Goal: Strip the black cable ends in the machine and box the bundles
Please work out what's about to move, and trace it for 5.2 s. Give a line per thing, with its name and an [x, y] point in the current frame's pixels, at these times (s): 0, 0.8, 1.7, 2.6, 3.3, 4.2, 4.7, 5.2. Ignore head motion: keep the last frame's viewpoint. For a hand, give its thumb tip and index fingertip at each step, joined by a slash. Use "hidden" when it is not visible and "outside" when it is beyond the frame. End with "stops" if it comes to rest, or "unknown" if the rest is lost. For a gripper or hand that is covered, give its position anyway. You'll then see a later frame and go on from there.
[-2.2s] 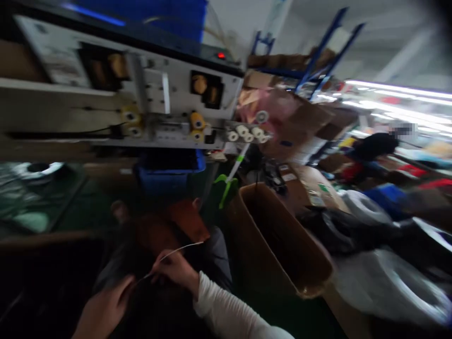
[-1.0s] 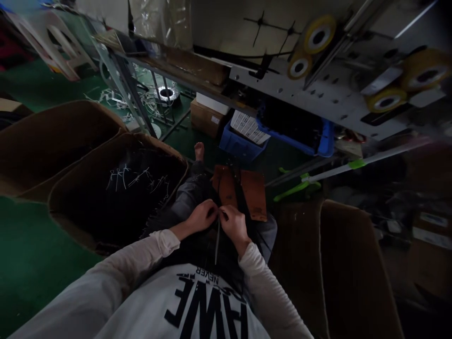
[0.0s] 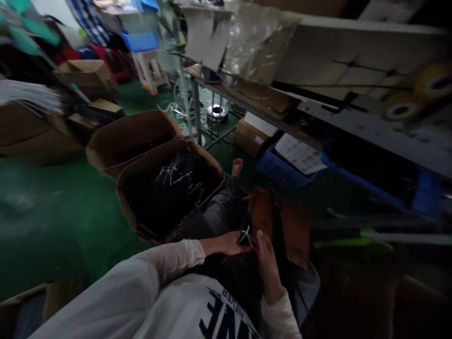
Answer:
tied black cable bundle: [246, 243] [200, 206] hidden [158, 187] stops
white tie string: [246, 234] [219, 187] hidden [162, 170] stops
bunch of stripped black cables: [278, 231] [278, 231] [278, 231] [286, 240] [274, 236] [243, 193] [281, 241] [266, 235]
left hand: [250, 252]/[251, 247] [182, 238]/[180, 233] unknown
right hand: [255, 231]/[250, 233] [219, 166]/[217, 170] [291, 240]/[294, 237] unknown

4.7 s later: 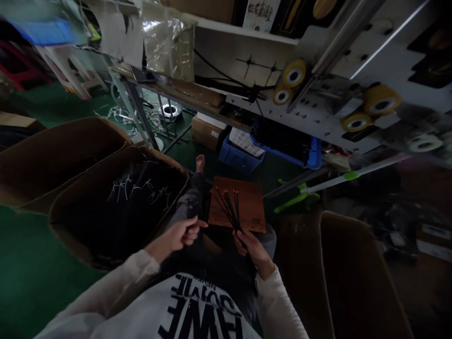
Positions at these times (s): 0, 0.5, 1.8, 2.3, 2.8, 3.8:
bunch of stripped black cables: [232, 218] [224, 219] [252, 215] [102, 188] [231, 218] [202, 199]
left hand: [196, 212]/[202, 221] [208, 195]/[210, 200] [145, 186]/[153, 186] [113, 183]/[122, 189] unknown
right hand: [238, 232]/[234, 234] [229, 239]/[226, 239] [245, 223]/[243, 225] [219, 244]/[219, 248] [231, 230]/[226, 228] unknown

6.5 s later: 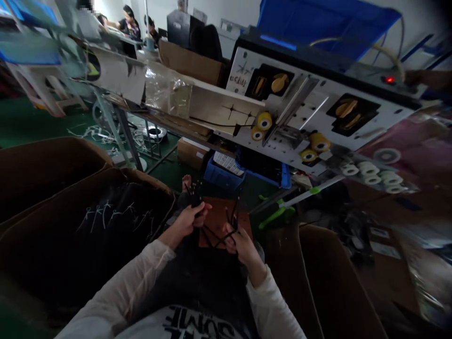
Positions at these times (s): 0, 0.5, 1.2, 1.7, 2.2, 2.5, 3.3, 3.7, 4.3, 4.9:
bunch of stripped black cables: [198, 207] [186, 219] [189, 227] [116, 201] [171, 232] [190, 218] [150, 228] [205, 244] [201, 242] [202, 241]
left hand: [206, 203]/[209, 207] [199, 223]/[199, 237] [181, 199]/[185, 199] unknown
right hand: [227, 225]/[225, 231] [227, 215]/[227, 219] [218, 248]/[216, 245] [219, 250]/[219, 250] [217, 248]/[213, 257] [209, 255]/[204, 258] [223, 228]/[220, 231] [205, 216]/[204, 220] [204, 219]/[201, 212] [205, 213]/[199, 211]

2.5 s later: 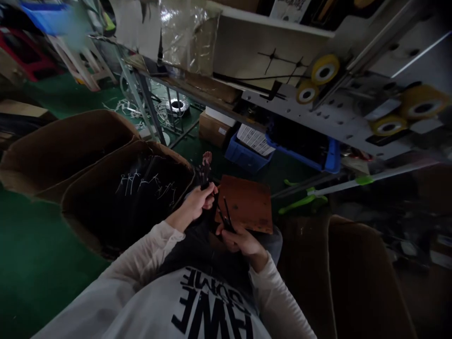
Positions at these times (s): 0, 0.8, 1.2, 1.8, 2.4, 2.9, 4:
bunch of stripped black cables: [207, 193] [166, 198] [221, 221] [217, 218] [217, 218] [214, 211] [196, 195]
left hand: [215, 183]/[215, 191] [177, 187]/[185, 192] [225, 210]/[230, 216] [225, 215]/[229, 219] [226, 216]/[230, 217] [224, 220]/[222, 221] [200, 192]/[204, 200]
right hand: [224, 232]/[219, 233] [242, 208]/[237, 211] [222, 193]/[221, 197] [221, 196]/[218, 189] [223, 191]/[216, 187] [215, 225]/[214, 227] [210, 160]/[209, 160]

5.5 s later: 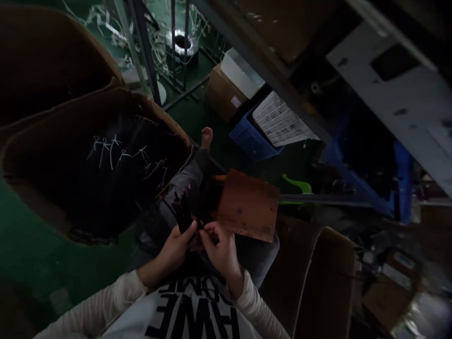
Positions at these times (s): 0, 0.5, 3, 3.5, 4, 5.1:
bunch of stripped black cables: [185, 217] [172, 299] hidden [170, 208] [178, 235] [208, 276]
single black cable: [201, 226] [188, 300] hidden hidden hidden hidden
left hand: [197, 221]/[196, 234] [193, 297]/[189, 295] unknown
right hand: [201, 233]/[201, 234] [201, 316]/[197, 311] unknown

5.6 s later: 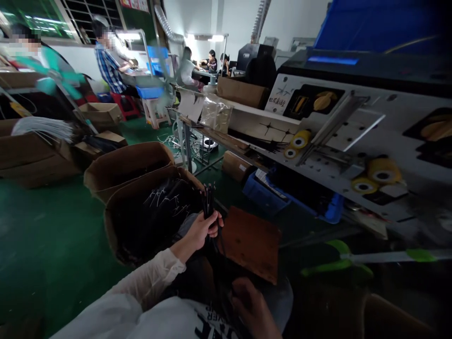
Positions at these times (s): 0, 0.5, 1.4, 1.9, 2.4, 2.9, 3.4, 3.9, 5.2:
bunch of stripped black cables: [210, 231] [204, 223] [192, 216] [188, 219] [215, 222] [215, 234] [215, 233] [216, 227] [218, 230]
handful of stripped black cables: [258, 141] [258, 141] [248, 136] [273, 171] [314, 260] [224, 225] [221, 223] hidden hidden
left hand: [219, 212]/[220, 217] [212, 210]/[211, 214] [199, 219]/[200, 229] [195, 220]/[196, 228] [225, 216]/[222, 224] [223, 226]/[233, 234] [221, 227]/[230, 238] [224, 231]/[223, 240] [226, 236]/[225, 244]
right hand: [235, 297]/[231, 288] [251, 290]/[246, 283] [269, 134]/[268, 137] [324, 203]/[317, 191] [305, 234]/[296, 242] [227, 207]/[225, 211] [224, 209]/[226, 194] [221, 219]/[216, 217] [227, 210]/[226, 211]

